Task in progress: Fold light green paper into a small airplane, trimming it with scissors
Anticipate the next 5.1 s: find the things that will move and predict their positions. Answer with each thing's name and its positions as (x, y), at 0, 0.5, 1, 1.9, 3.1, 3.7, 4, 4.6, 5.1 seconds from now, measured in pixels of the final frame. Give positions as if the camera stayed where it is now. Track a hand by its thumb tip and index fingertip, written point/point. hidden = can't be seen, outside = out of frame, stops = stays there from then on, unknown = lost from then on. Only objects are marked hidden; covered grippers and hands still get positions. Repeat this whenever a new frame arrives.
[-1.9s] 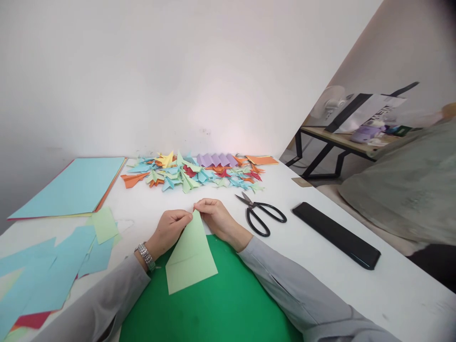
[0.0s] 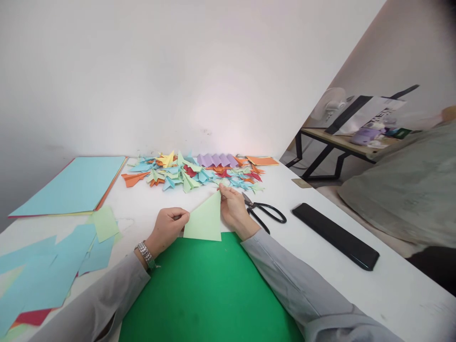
light green paper sheet: (206, 220) (207, 216) (202, 224) (195, 198) (195, 197) (198, 205) (198, 205) (205, 198) (202, 199)
left hand: (188, 215)/(189, 227) (185, 215)/(186, 224) (195, 216)/(198, 210) (196, 218)/(189, 194) (189, 206)/(185, 205) (188, 214)/(190, 206) (185, 213)/(191, 208) (192, 209)/(194, 214) (191, 210)/(193, 209)
right hand: (219, 183)/(223, 190) (223, 182)/(225, 189) (216, 184)/(216, 193) (201, 205)/(200, 197) (197, 204)/(204, 188) (194, 213)/(197, 206) (194, 213)/(197, 206) (197, 209)/(199, 207) (198, 206)/(203, 209)

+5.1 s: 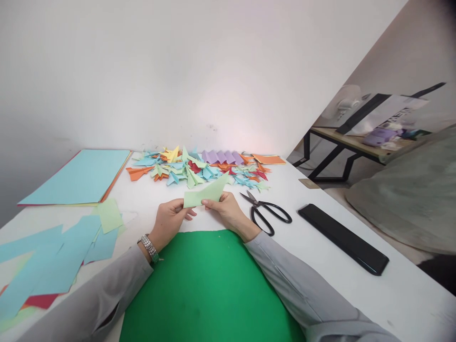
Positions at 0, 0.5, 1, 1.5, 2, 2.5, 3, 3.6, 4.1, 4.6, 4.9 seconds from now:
light green paper sheet: (207, 195) (207, 194) (206, 193) (206, 192) (207, 192) (208, 200) (211, 206) (201, 193) (198, 198) (198, 205) (198, 205)
left hand: (195, 206)/(196, 205) (197, 207)/(197, 208) (194, 200)/(195, 212) (196, 203)/(195, 211) (195, 203)/(195, 211) (194, 205)/(194, 204) (190, 208)/(194, 204) (194, 201)/(190, 203) (194, 203)/(188, 200) (195, 204)/(187, 203) (196, 205)/(187, 205)
right hand: (202, 202)/(207, 205) (202, 202)/(206, 207) (201, 203)/(206, 206) (202, 202)/(208, 207) (202, 201)/(209, 205) (202, 206)/(205, 200) (204, 205)/(205, 204) (201, 203)/(205, 207) (196, 209)/(201, 211) (209, 197)/(202, 193) (209, 193)/(204, 194)

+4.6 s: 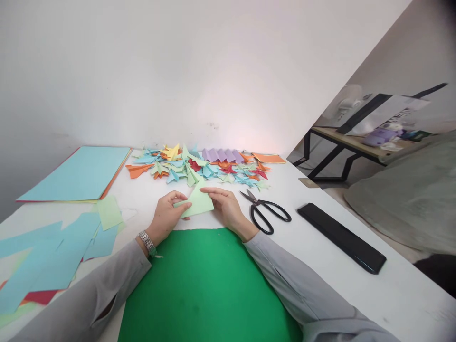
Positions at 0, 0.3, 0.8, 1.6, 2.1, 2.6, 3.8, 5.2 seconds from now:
light green paper sheet: (197, 202) (197, 203) (195, 200) (192, 202) (190, 198) (190, 197) (190, 201) (189, 205)
left hand: (195, 202)/(187, 201) (195, 202)/(186, 203) (193, 200)/(182, 204) (200, 209)/(199, 214) (195, 200)/(198, 208) (195, 199)/(198, 207) (194, 200)/(198, 208) (195, 202)/(191, 216)
right hand: (208, 195)/(202, 191) (209, 191)/(204, 192) (202, 198)/(201, 191) (199, 206)/(198, 188) (194, 201)/(191, 209) (196, 201)/(196, 215) (205, 191)/(197, 214) (200, 194)/(196, 211)

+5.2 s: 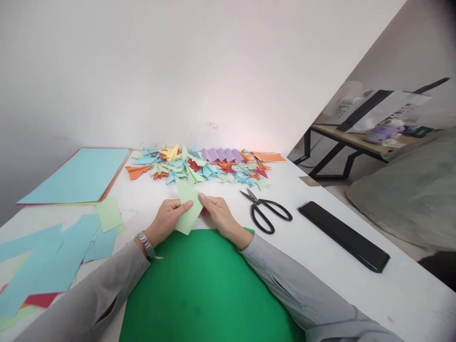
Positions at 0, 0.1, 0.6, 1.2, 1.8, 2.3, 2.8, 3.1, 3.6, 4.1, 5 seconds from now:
light green paper sheet: (189, 206) (190, 209) (188, 207) (187, 204) (187, 204) (187, 204) (187, 200) (180, 191) (182, 216) (186, 218) (188, 217)
left hand: (195, 202)/(191, 217) (196, 204)/(192, 219) (194, 201)/(193, 216) (192, 199)/(189, 215) (193, 199)/(190, 216) (192, 199)/(190, 216) (191, 197)/(187, 212) (188, 195)/(182, 214) (182, 188)/(188, 202) (192, 202)/(192, 204) (192, 199)/(196, 203)
right hand: (199, 195)/(196, 212) (199, 195)/(197, 215) (194, 200)/(195, 220) (191, 205)/(192, 227) (188, 210)/(195, 230) (184, 223)/(192, 231) (183, 227)/(193, 228) (192, 202)/(194, 212) (198, 204)/(201, 207) (195, 205)/(198, 208) (195, 203)/(197, 206)

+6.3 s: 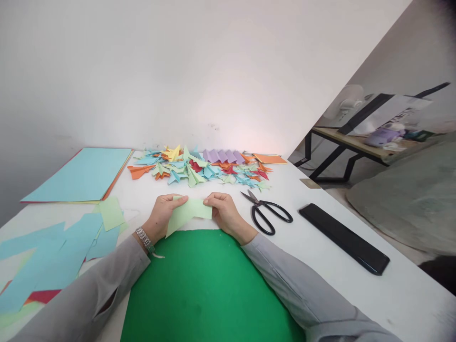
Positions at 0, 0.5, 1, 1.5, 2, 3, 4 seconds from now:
light green paper sheet: (188, 212) (186, 209) (183, 206) (187, 194) (188, 204) (189, 194) (190, 198)
left hand: (193, 198)/(189, 201) (186, 194)/(184, 197) (185, 194)/(187, 192) (179, 198)/(185, 188) (180, 206)/(185, 192) (190, 203)/(190, 190) (191, 207)/(181, 176)
right hand: (203, 202)/(206, 204) (210, 200)/(212, 202) (204, 201)/(200, 195) (208, 190)/(207, 202) (210, 189)/(211, 201) (210, 187)/(212, 199) (210, 188)/(209, 197)

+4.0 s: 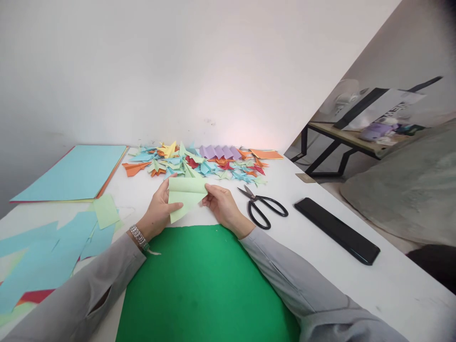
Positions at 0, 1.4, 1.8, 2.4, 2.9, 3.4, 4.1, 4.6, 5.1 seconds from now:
light green paper sheet: (185, 195) (189, 204) (190, 201) (184, 192) (185, 192) (185, 191) (195, 186) (190, 185) (187, 190)
left hand: (187, 203)/(176, 172) (189, 203)/(188, 191) (193, 203)/(193, 198) (192, 202)/(189, 203) (192, 204)/(189, 207) (193, 204)/(187, 202) (187, 200)/(181, 189) (189, 199)/(188, 199) (193, 202)/(193, 202)
right hand: (205, 184)/(205, 193) (207, 183)/(204, 191) (205, 184)/(200, 198) (189, 203)/(193, 211) (191, 205)/(195, 211) (192, 202)/(197, 208) (203, 194)/(212, 200) (198, 195)/(203, 200) (190, 205)/(196, 206)

